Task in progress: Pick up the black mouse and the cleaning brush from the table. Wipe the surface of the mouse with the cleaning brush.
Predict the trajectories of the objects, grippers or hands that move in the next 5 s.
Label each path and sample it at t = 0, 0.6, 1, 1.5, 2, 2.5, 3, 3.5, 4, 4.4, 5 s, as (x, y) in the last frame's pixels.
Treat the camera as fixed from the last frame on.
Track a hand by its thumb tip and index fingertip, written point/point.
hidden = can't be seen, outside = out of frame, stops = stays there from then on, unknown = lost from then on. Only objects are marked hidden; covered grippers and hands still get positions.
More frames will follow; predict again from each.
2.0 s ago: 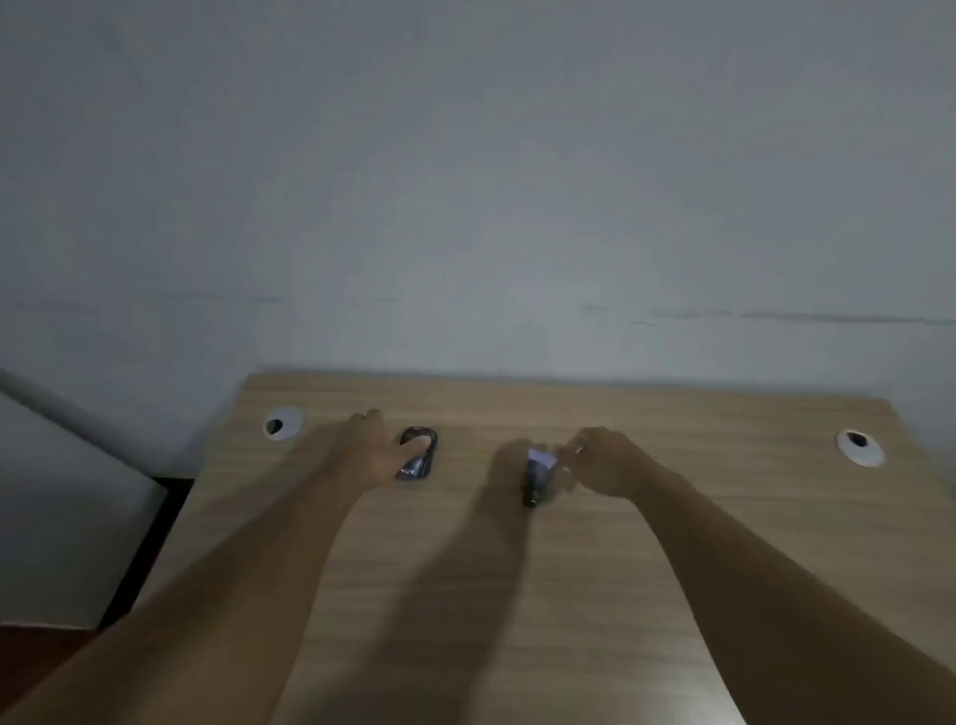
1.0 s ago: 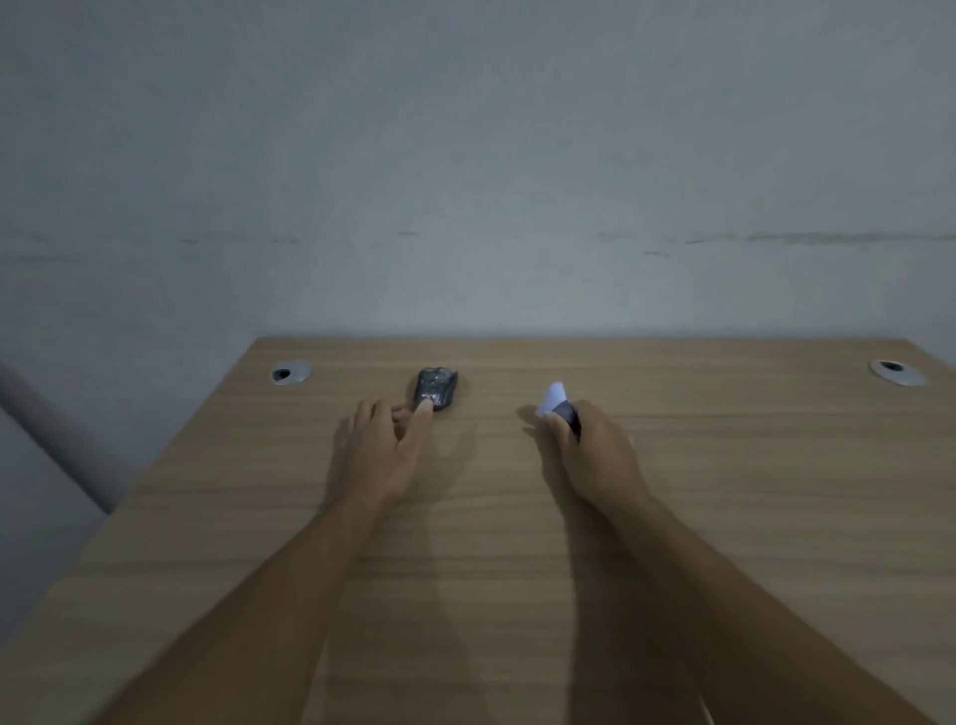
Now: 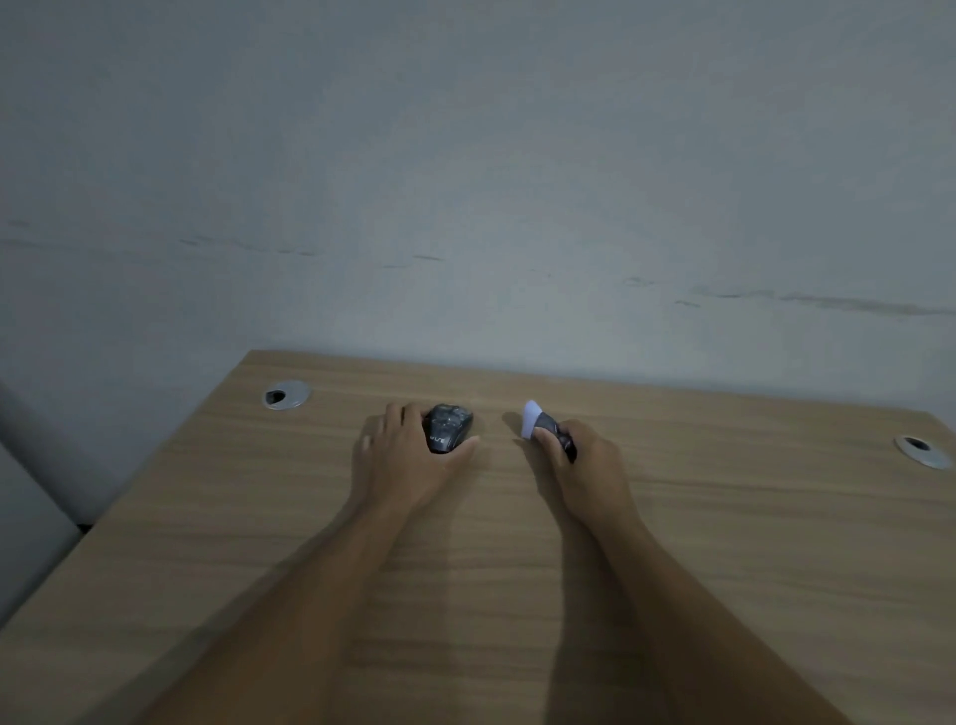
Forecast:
black computer mouse: (447, 428) (462, 416) (461, 412) (468, 414) (470, 417) (466, 410) stops
cleaning brush with black handle and white bristles: (547, 428) (544, 402) (514, 401) (518, 391) (506, 392) (520, 386) (506, 400) (522, 393) (516, 399) (523, 390) (513, 395)
left hand: (479, 436)/(433, 413) (490, 426)/(465, 399) (488, 428)/(475, 403) (490, 433)/(479, 402) (492, 434)/(479, 404) (489, 426)/(476, 399) stops
right hand: (545, 431)/(553, 446) (548, 394)/(554, 414) (522, 388)/(527, 406) (529, 378)/(531, 398) (514, 383)/(512, 386) (535, 376)/(530, 391) (515, 389)/(517, 399) (534, 378)/(535, 399) (526, 382)/(532, 399) (535, 378)/(534, 391) (519, 385)/(519, 391)

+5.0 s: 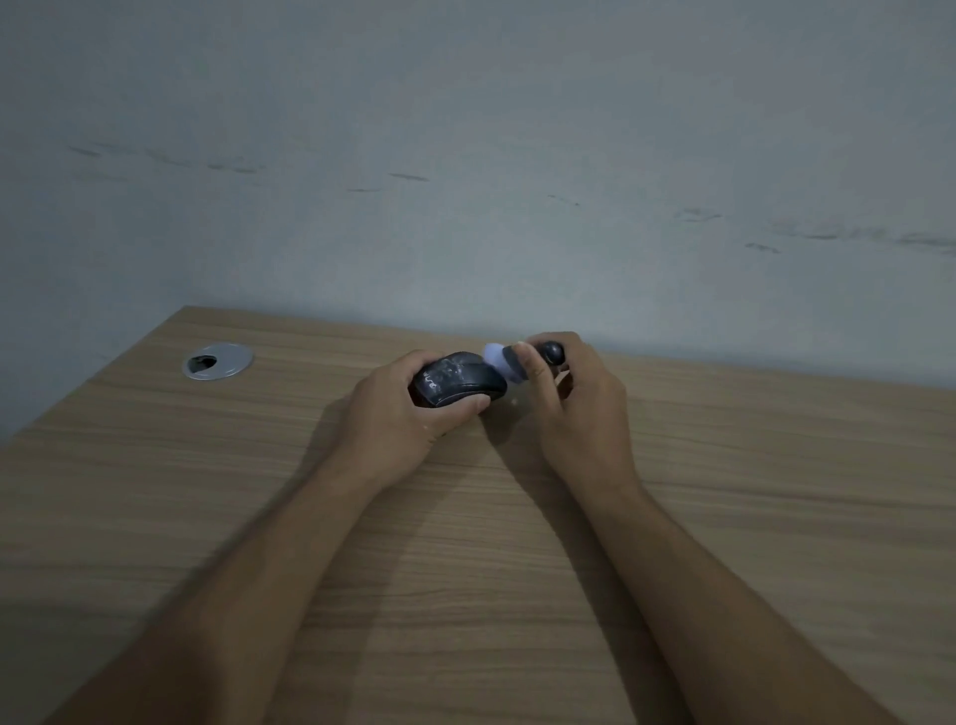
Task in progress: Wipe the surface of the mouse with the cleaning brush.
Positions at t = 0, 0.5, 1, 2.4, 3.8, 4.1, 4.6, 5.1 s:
black computer mouse: (457, 380) (465, 385) (444, 378) (457, 375) (455, 365) (442, 362) (438, 360) (427, 355)
cleaning brush with black handle and white bristles: (518, 360) (529, 351) (488, 366) (515, 360) (529, 357) (446, 386) (450, 377) (460, 373)
left hand: (488, 401)/(466, 369) (493, 406)/(469, 364) (471, 407)/(459, 361) (476, 404)/(464, 339) (479, 391)/(452, 352) (462, 400)/(444, 363) (473, 394)/(440, 361) (465, 387)/(436, 362)
right hand: (526, 347)/(526, 356) (544, 333)/(544, 347) (503, 351)/(506, 352) (530, 347)/(528, 350) (545, 348)/(540, 353) (468, 379)/(466, 371) (474, 381)/(475, 366) (480, 378)/(475, 360)

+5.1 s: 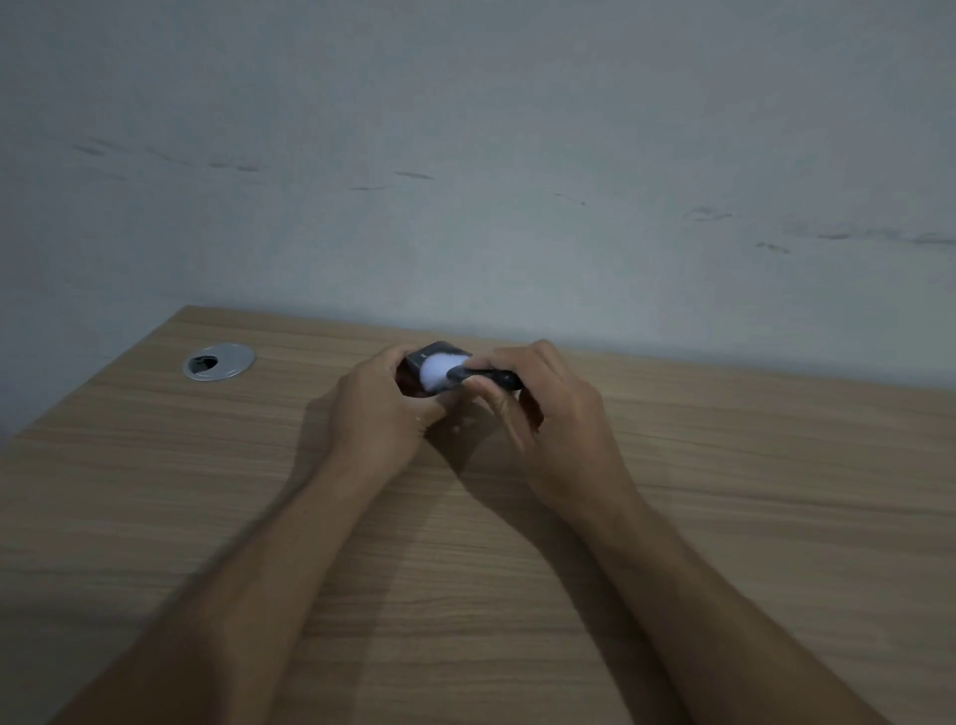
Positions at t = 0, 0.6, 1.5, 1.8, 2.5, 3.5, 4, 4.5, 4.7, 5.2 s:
black computer mouse: (430, 357) (446, 368) (462, 364) (463, 376) (453, 378) (449, 353) (449, 349) (452, 353) (444, 365) (448, 366)
cleaning brush with black handle and white bristles: (465, 375) (513, 372) (477, 378) (524, 357) (504, 360) (477, 379) (471, 375) (468, 377) (513, 365) (489, 349)
left hand: (469, 389)/(440, 364) (482, 390)/(450, 363) (427, 408)/(468, 341) (448, 402)/(474, 323) (437, 408)/(467, 324) (441, 404)/(445, 333) (445, 397)/(444, 333) (459, 402)/(453, 347) (469, 392)/(452, 347) (438, 412)/(449, 344)
right hand: (484, 380)/(479, 362) (523, 367)/(520, 362) (492, 374)/(495, 362) (542, 350)/(541, 345) (515, 359)/(514, 345) (499, 372)/(498, 367) (493, 375)/(489, 363) (493, 372)/(491, 364) (534, 358)/(528, 360) (508, 359)/(513, 342)

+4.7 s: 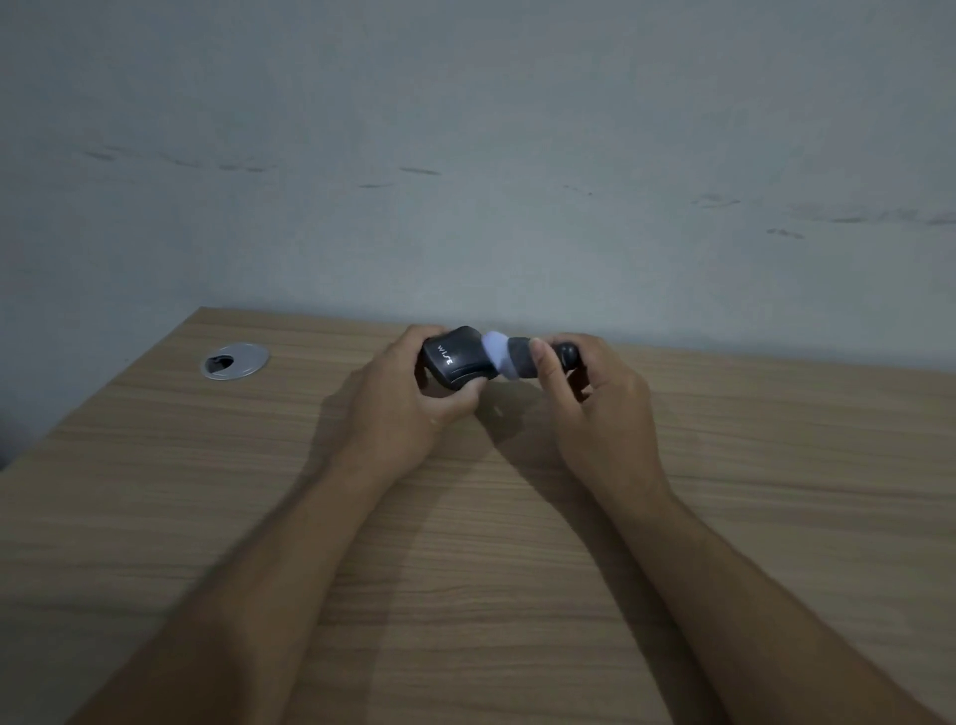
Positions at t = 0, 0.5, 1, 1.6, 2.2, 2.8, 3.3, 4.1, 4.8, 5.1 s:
black computer mouse: (456, 357) (459, 359) (470, 369) (468, 360) (470, 352) (466, 361) (470, 361) (473, 378) (468, 361) (461, 350)
cleaning brush with black handle and white bristles: (524, 356) (500, 341) (506, 353) (509, 364) (543, 360) (531, 361) (543, 359) (519, 358) (545, 350) (528, 360)
left hand: (481, 383)/(462, 339) (450, 404)/(459, 337) (432, 408)/(468, 351) (449, 407)/(471, 330) (487, 380)/(462, 344) (497, 395)/(459, 363) (488, 389)/(460, 354) (431, 411)/(481, 357) (477, 403)/(468, 335) (482, 381)/(456, 331)
right hand: (545, 348)/(539, 350) (519, 350)/(523, 333) (520, 366)/(521, 341) (523, 364)/(524, 351) (560, 343)/(556, 353) (547, 353)/(548, 353) (560, 345)/(558, 358) (541, 346)/(536, 349) (562, 343)/(557, 349) (548, 351)/(543, 357)

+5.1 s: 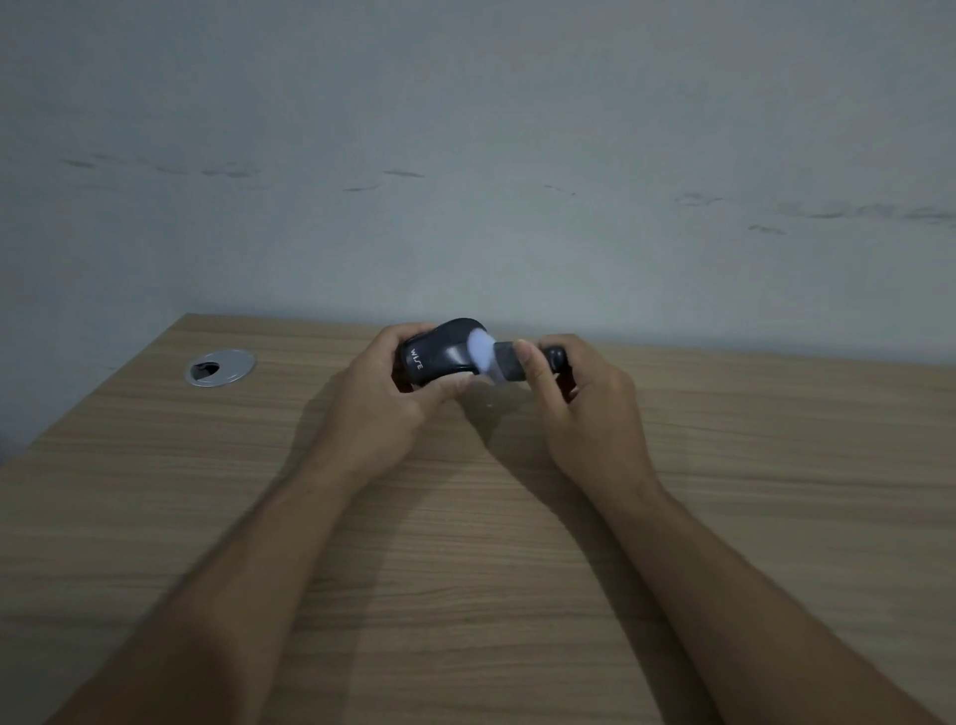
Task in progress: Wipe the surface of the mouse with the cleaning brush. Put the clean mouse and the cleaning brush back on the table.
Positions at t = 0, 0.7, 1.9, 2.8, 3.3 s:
black computer mouse: (444, 351) (457, 344) (444, 355) (453, 353) (446, 380)
cleaning brush with black handle and white bristles: (511, 360) (512, 332) (496, 363) (532, 363) (539, 386)
left hand: (465, 382)/(439, 333) (451, 332)/(441, 396) (463, 387)/(442, 333) (477, 377)/(450, 338) (469, 377)/(416, 378)
right hand: (530, 350)/(526, 357) (534, 339)/(525, 334) (503, 359)/(512, 361) (546, 349)/(539, 363) (534, 400)/(520, 361)

